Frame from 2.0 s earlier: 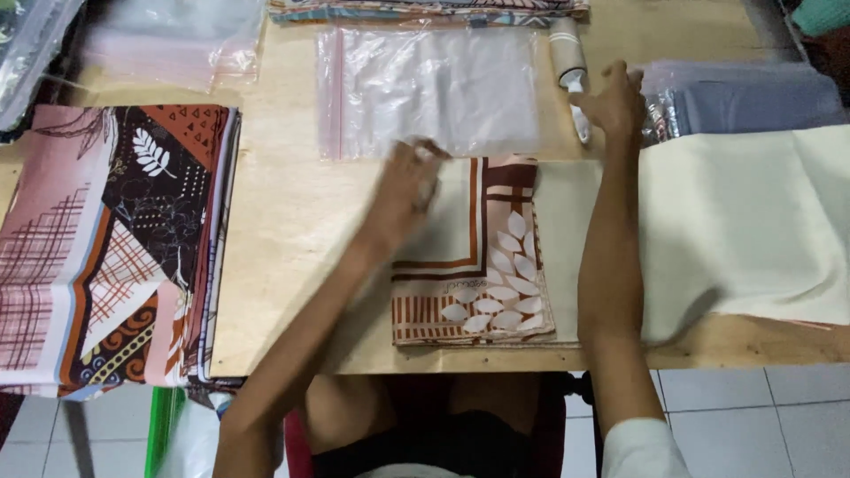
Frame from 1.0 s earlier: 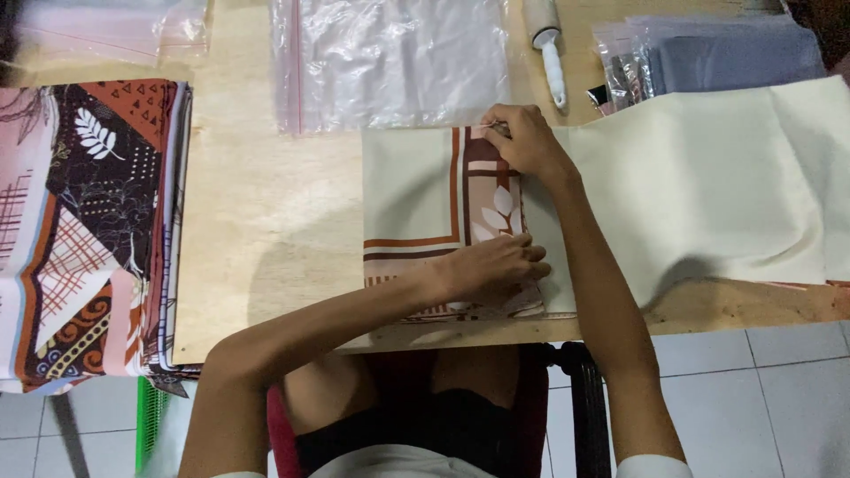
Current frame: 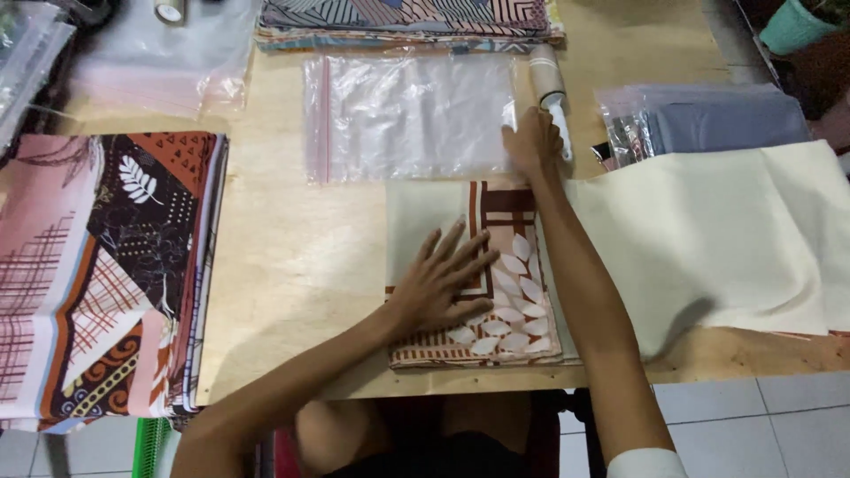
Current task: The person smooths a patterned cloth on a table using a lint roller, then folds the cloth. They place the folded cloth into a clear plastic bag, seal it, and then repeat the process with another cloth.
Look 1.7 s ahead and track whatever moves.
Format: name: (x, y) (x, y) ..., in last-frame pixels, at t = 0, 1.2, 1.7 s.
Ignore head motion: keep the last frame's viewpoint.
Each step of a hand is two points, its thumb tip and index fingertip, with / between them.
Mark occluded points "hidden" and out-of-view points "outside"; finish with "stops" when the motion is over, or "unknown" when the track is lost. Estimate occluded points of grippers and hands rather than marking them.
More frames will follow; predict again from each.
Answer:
clear zip bag with red seal line: (418, 117) (486, 169) (464, 251)
left hand: (497, 309)/(504, 249) (389, 149)/(382, 132) (395, 201)/(382, 181)
right hand: (506, 127)/(527, 123) (487, 269)/(489, 294) (549, 237)/(573, 215)

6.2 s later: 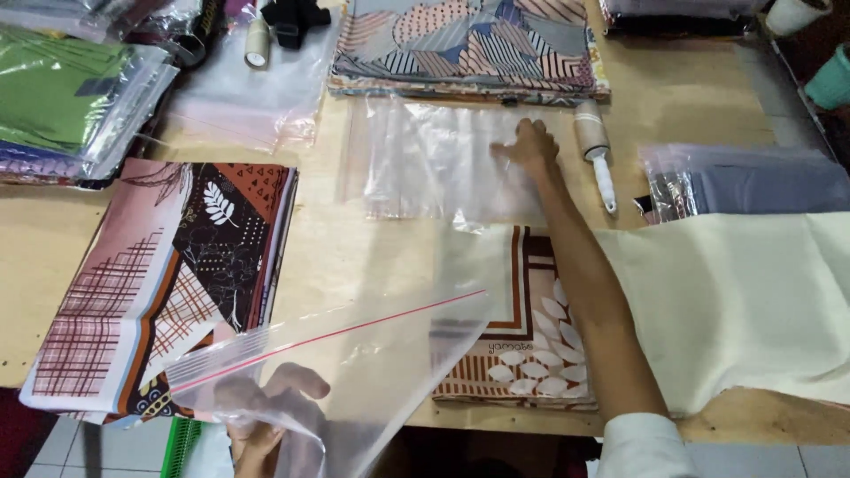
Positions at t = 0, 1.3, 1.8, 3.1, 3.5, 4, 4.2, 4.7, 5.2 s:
clear zip bag with red seal line: (339, 392) (519, 285) (521, 292) (518, 293) (521, 292) (521, 294) (525, 294) stops
clear zip bag with red seal line: (452, 162) (477, 166) stops
left hand: (275, 424)/(260, 407) (454, 205)/(445, 171) (444, 226)/(436, 192) (454, 395)/(439, 329) (446, 390)/(452, 372) (448, 391)/(459, 385) (447, 389)/(464, 381) (446, 385)/(451, 389) (449, 386)/(454, 391)
right hand: (489, 140)/(514, 130) (606, 233)/(600, 224) (575, 256)/(579, 268) (576, 246)/(587, 239) (578, 248)/(585, 242) (573, 242)/(581, 236) (576, 241)/(582, 237) (585, 237)/(589, 240) (595, 234)/(593, 247)

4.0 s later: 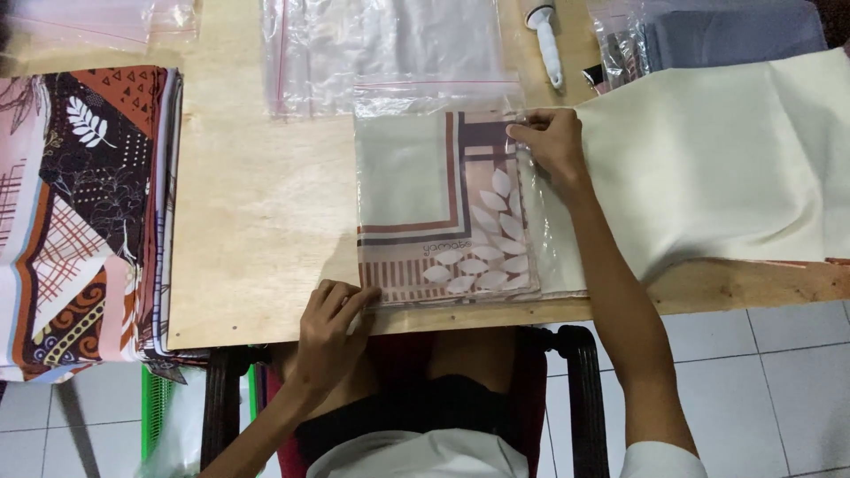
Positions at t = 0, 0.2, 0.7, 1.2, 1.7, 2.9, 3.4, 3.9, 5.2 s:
clear zip bag with red seal line: (446, 193) (449, 191) (444, 192) (447, 195) (443, 193) (425, 202) (298, 89) outside (303, 65)
left hand: (370, 303)/(379, 294) (367, 300)/(382, 289) (366, 297)/(369, 299) (368, 296)/(373, 301) (371, 302)/(381, 296) (331, 277)/(330, 276) unknown
right hand: (505, 129)/(515, 123) (508, 128)/(515, 123) (515, 119)/(521, 124) (524, 113)/(524, 130) (513, 122)/(515, 135) (529, 102)/(509, 125) (505, 140)/(501, 130) (508, 139)/(504, 120) (506, 132)/(513, 116)

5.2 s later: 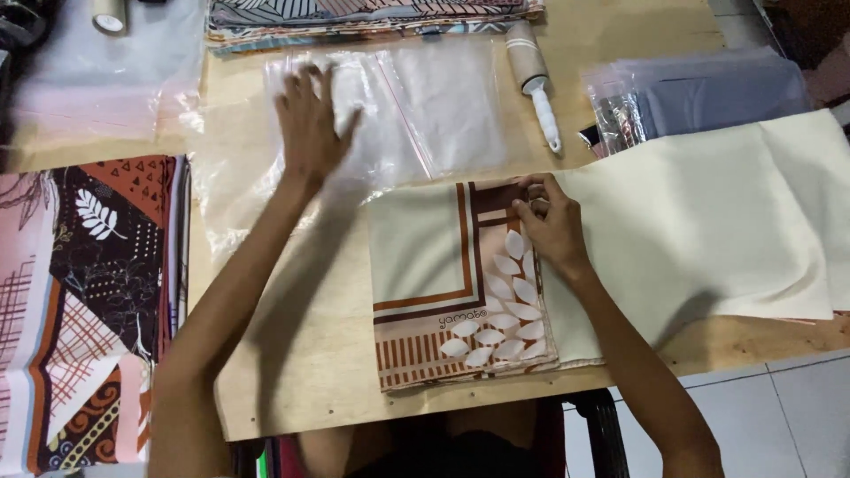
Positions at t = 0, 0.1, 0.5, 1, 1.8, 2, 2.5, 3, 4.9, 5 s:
clear zip bag with red seal line: (312, 146) (311, 150) (311, 150) (311, 150) (311, 150) (311, 150) (311, 150) (311, 150) (475, 209) (480, 223)
left hand: (360, 115)/(333, 72) (382, 220)/(370, 161) (508, 338)/(553, 326) (524, 304)/(541, 297) (533, 308)/(556, 303) (543, 311)/(555, 307) (522, 361)/(542, 311) (479, 376)/(494, 319) (407, 320)/(414, 317) (404, 315)/(408, 319)
right hand: (515, 203)/(521, 188) (514, 208)/(521, 187) (515, 221)/(512, 199) (520, 212)/(514, 194) (529, 213)/(524, 198) (530, 214)/(525, 199) (477, 248)/(463, 222) (440, 170)/(450, 154) (541, 98)/(549, 96) (524, 116)/(531, 113)

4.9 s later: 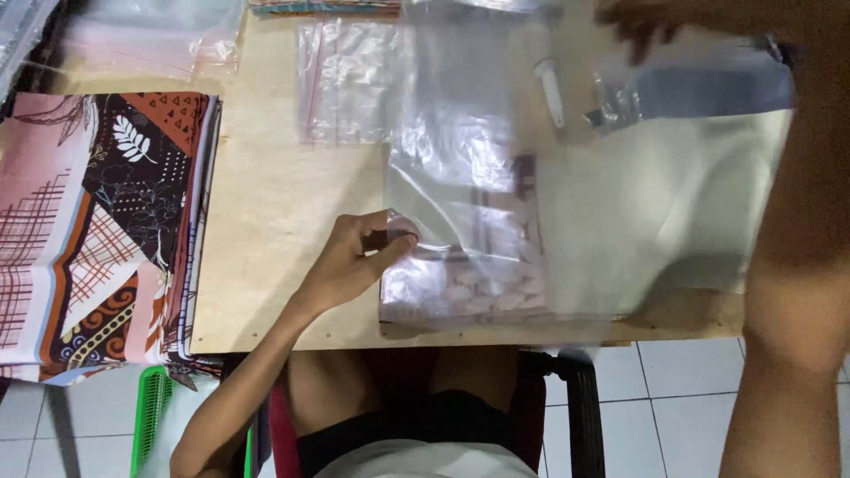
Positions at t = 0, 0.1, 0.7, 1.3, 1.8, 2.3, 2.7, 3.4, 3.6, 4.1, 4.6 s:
cream cloth with brown leaf-patterned border: (618, 219) (618, 219) (618, 219) (618, 219) (618, 219) (618, 219) (618, 219) (618, 219) (618, 219) (618, 219) (597, 232)
clear zip bag with red seal line: (485, 166) (488, 184) (464, 219) (465, 220) (465, 219) (466, 218) (443, 161) (407, 57) (415, 81) stops
left hand: (416, 241)/(422, 239) (412, 245)/(415, 251) (407, 256)/(393, 223) (394, 247)/(388, 215) (392, 250)/(387, 223) (391, 241)/(391, 228) (358, 201)/(370, 176) outside (304, 11)/outside (383, 254)/(358, 244) (393, 291)/(382, 264)
right hand: (555, 46)/(562, 48) (539, 72)/(545, 72) (473, 118)/(476, 108) (473, 122)/(474, 113) (476, 121)/(476, 116) (474, 120)/(476, 111) (481, 56)/(483, 61) (518, 38)/(519, 38) (507, 68)/(520, 69) (410, 183)/(377, 186) (396, 179)/(394, 184)

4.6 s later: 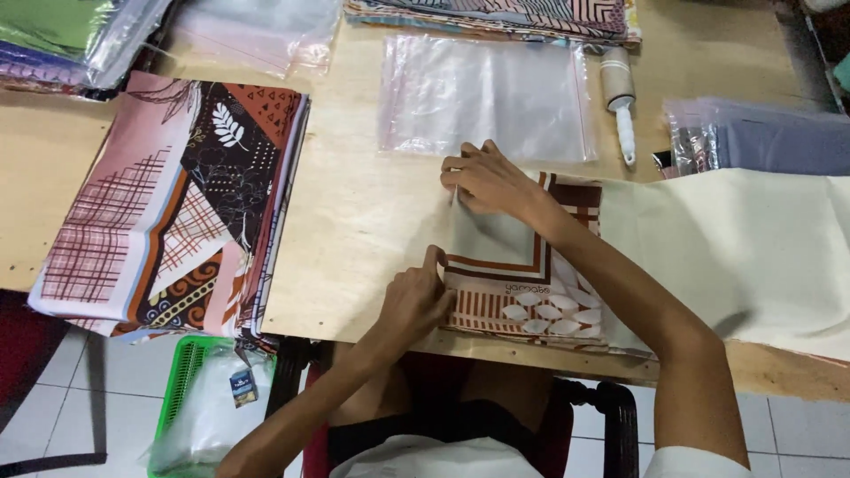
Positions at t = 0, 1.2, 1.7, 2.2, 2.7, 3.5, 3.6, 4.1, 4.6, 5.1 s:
cream cloth with brown leaf-patterned border: (657, 266) (548, 274) stops
lint roller with white handle: (620, 101) (620, 101) (620, 101) (629, 95) (463, 192) (414, 226) (416, 242) (422, 195) (415, 170) (325, 197)
left hand: (452, 296)/(446, 269) (271, 298)/(261, 298) (350, 302)/(334, 268) (430, 325)/(432, 271) (433, 370)/(448, 307) (421, 364)/(444, 315) (422, 364)/(445, 316) (421, 361)/(446, 316) (421, 373)/(442, 315) (333, 321)/(350, 285)
right hand: (463, 189)/(462, 193) (298, 196)/(293, 204) (450, 120)/(443, 100) (619, 114)/(649, 101) (500, 217)/(494, 205) (439, 241)/(444, 232) (439, 248)/(443, 244) (443, 220)/(444, 208) (434, 189)/(437, 179) (357, 210)/(352, 197)

